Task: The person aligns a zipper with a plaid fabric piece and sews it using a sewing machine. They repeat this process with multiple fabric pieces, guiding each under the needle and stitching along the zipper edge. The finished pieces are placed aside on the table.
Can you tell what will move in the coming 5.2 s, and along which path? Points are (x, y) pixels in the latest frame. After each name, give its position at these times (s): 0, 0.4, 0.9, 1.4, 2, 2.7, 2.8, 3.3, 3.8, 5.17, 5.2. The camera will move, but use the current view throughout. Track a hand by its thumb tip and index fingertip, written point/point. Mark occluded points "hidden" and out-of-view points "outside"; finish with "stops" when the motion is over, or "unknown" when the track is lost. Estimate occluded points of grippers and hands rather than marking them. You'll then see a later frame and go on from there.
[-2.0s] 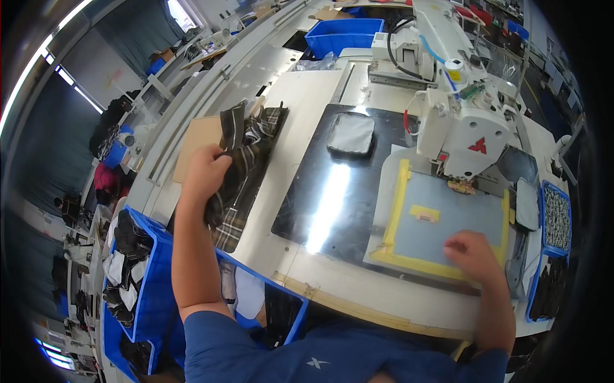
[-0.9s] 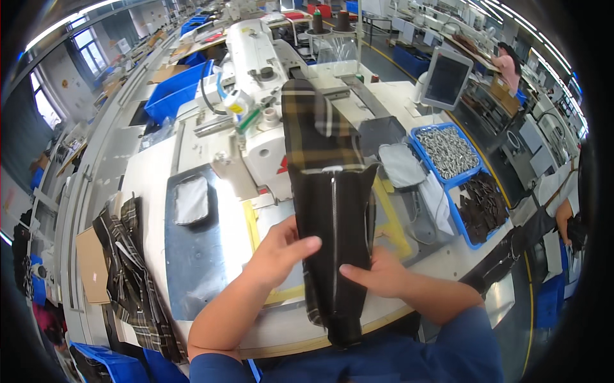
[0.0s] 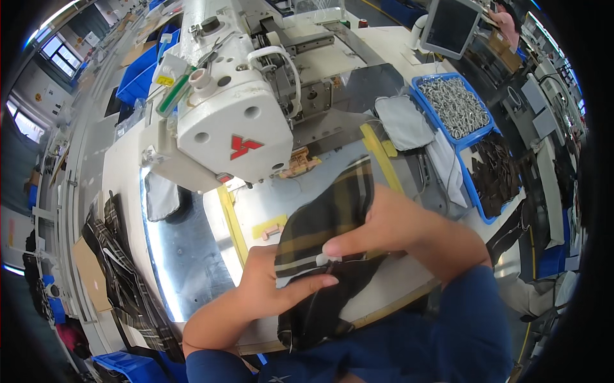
plaid fabric piece with zipper: (324, 254) (321, 262) (316, 261) (301, 256) (306, 280) (306, 276) (304, 277) (306, 286) (303, 280) (322, 295) (324, 285)
left hand: (330, 283)/(327, 255) (302, 282)/(300, 281) (304, 297)/(322, 298) (299, 289)/(308, 293) (298, 303)/(310, 307) (306, 303)/(313, 311) (304, 303)/(310, 307) (295, 316)/(282, 301) (291, 299)/(297, 299) (306, 257)/(303, 233) (306, 244)/(300, 215)
right hand: (326, 251)/(310, 228) (324, 271)/(305, 243) (318, 277)/(305, 257) (318, 264)/(306, 226) (337, 271)/(328, 262) (335, 290)/(338, 287) (337, 292)/(332, 287) (337, 280)/(331, 271) (336, 296)/(328, 290) (330, 253)/(326, 243) (325, 240)/(324, 230)

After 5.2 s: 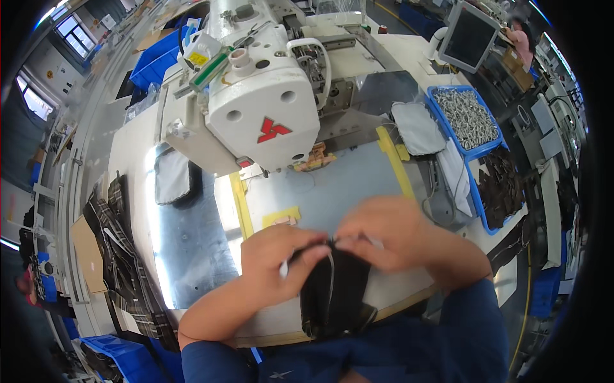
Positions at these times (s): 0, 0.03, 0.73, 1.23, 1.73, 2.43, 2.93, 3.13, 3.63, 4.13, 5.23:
plaid fabric piece with zipper: (335, 287) (337, 278) (350, 247) (346, 252) (347, 252) (351, 251) (352, 251) (346, 242) (345, 246) (351, 239) (349, 243)
small brown leather tab: hidden hidden hidden hidden hidden hidden hidden hidden (493, 163) (469, 133) (326, 194)
left hand: (323, 249)/(323, 223) (323, 235)/(321, 206) (339, 237)/(323, 180) (341, 244)/(323, 188) (341, 247)/(324, 190) (342, 248)/(325, 192) (335, 246)/(323, 185) (332, 244)/(317, 187) (331, 243)/(319, 186) (344, 242)/(332, 199) (346, 248)/(336, 212)
right hand: (347, 245)/(344, 235) (343, 233)/(342, 223) (333, 173)/(345, 168) (334, 216)/(333, 189) (335, 218)/(333, 189) (334, 219)/(334, 191) (332, 207)/(335, 183) (389, 156)/(396, 135) (494, 169)/(498, 167) (476, 133)/(476, 132) (339, 192)/(332, 179)

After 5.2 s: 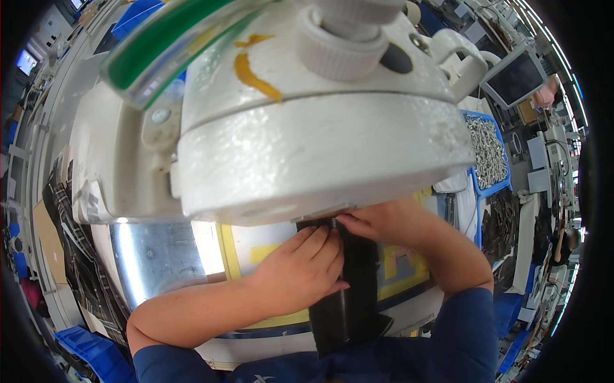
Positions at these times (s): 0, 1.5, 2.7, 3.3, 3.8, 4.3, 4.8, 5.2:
plaid fabric piece with zipper: (349, 285) (335, 287) (327, 293) (327, 294) (323, 296) (335, 284) (340, 276) (342, 278)
small brown leather tab: (328, 222) (320, 200) hidden hidden hidden hidden hidden hidden
silver metal ring: hidden hidden hidden hidden hidden hidden (483, 162) (371, 200)
left hand: (342, 286)/(337, 246) (327, 267)/(311, 213) (325, 275)/(304, 213) (326, 278)/(306, 214) (318, 273)/(298, 209) (315, 270)/(313, 210) (323, 258)/(325, 226) (329, 260)/(329, 222)
right hand: (344, 221)/(338, 206) (339, 222)/(331, 209) (330, 224)/(326, 211) (329, 225)/(324, 210) (320, 233)/(313, 215) (340, 222)/(339, 212) (485, 163)/(486, 161) (384, 204)/(381, 196)

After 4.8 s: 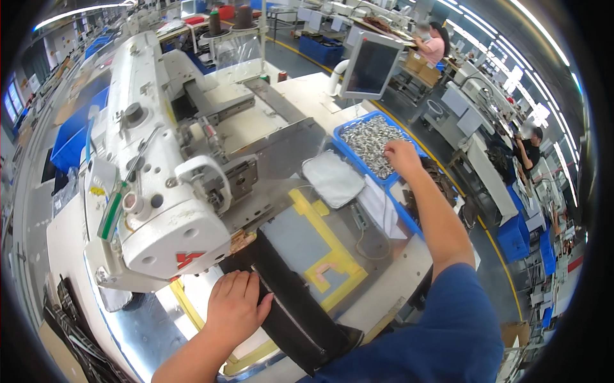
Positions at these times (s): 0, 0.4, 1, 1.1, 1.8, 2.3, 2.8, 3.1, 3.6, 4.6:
plaid fabric piece with zipper: (288, 306) (287, 307) (290, 310) (291, 311) (289, 307) (290, 310) (289, 310) (275, 318) (277, 318) (281, 327)
silver metal ring: (386, 153) (277, 242) (248, 262) (255, 262) hidden hidden hidden hidden hidden hidden
left hand: (269, 299)/(255, 275) (272, 298)/(255, 271) (276, 302)/(255, 271) (277, 301)/(257, 269) (273, 299)/(252, 262) (271, 298)/(250, 266) (269, 293)/(247, 263) (253, 290)/(233, 269) (254, 293)/(234, 272) (276, 312)/(230, 272)
right hand: (388, 153)/(389, 151) (289, 240)/(284, 236) (265, 264)/(262, 257) (263, 260)/(260, 253) (269, 257)/(256, 252) (270, 261)/(258, 252) (268, 260)/(256, 252) (257, 265)/(250, 260) (255, 265)/(250, 259) (260, 301)/(243, 263)

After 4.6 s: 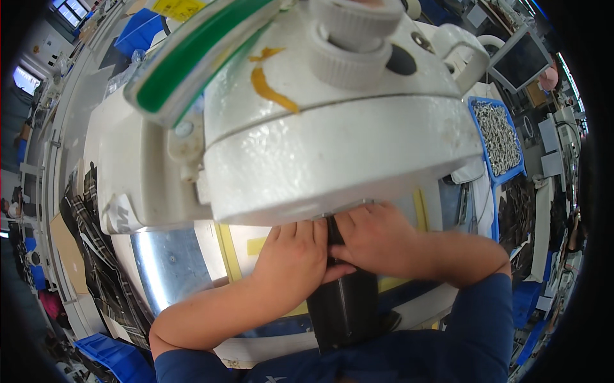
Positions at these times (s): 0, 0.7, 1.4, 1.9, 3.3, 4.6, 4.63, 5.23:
plaid fabric piece with zipper: (344, 292) (348, 293) (344, 295) (342, 277) (362, 287) stops
gray lined fabric panel: hidden hidden hidden (148, 181) (340, 269) (326, 226) stops
left hand: (345, 271)/(314, 207) (347, 267)/(319, 204) (344, 261)/(320, 206) (177, 210)/(167, 193) (314, 236)/(312, 230) (275, 198)/(278, 183) (273, 198)/(275, 182) (277, 194)/(277, 178)
right hand: (335, 254)/(335, 201) (332, 255)/(338, 196) (329, 255)/(337, 195) (323, 251)/(338, 189) (345, 233)/(347, 223) (328, 183)/(336, 180) stops

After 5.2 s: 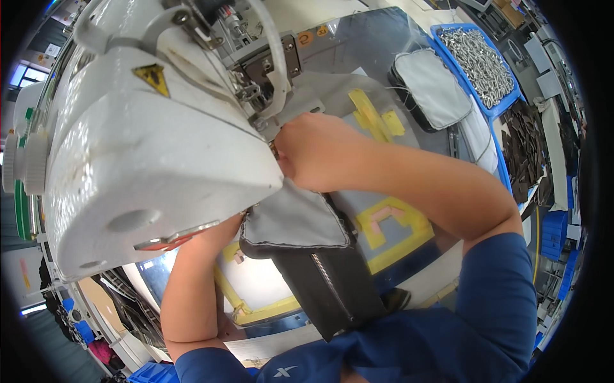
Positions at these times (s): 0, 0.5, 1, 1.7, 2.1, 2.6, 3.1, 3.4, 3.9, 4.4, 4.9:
gray lined fabric panel: (291, 215) (298, 209) (299, 206) (303, 203) (301, 208) (315, 219) (308, 220) (310, 218) (308, 216) (293, 213) (295, 203)
left hand: (246, 193)/(240, 177) (248, 190)/(243, 175) (238, 194)/(236, 180) (238, 196)/(248, 178) (244, 231)/(232, 206) (322, 261)/(292, 226) (311, 270)/(286, 222) (310, 272)/(287, 223) (303, 273)/(284, 225) (295, 278)/(280, 227) (305, 270)/(299, 219)
right hand: (286, 168)/(296, 163) (289, 163)/(306, 157) (290, 162)/(307, 158) (296, 163)/(311, 159) (293, 162)/(309, 160) (301, 155)/(306, 149) (309, 162)/(297, 155) (313, 165)/(303, 159) (301, 170)/(290, 157) (296, 170)/(298, 166) (300, 160)/(306, 157)

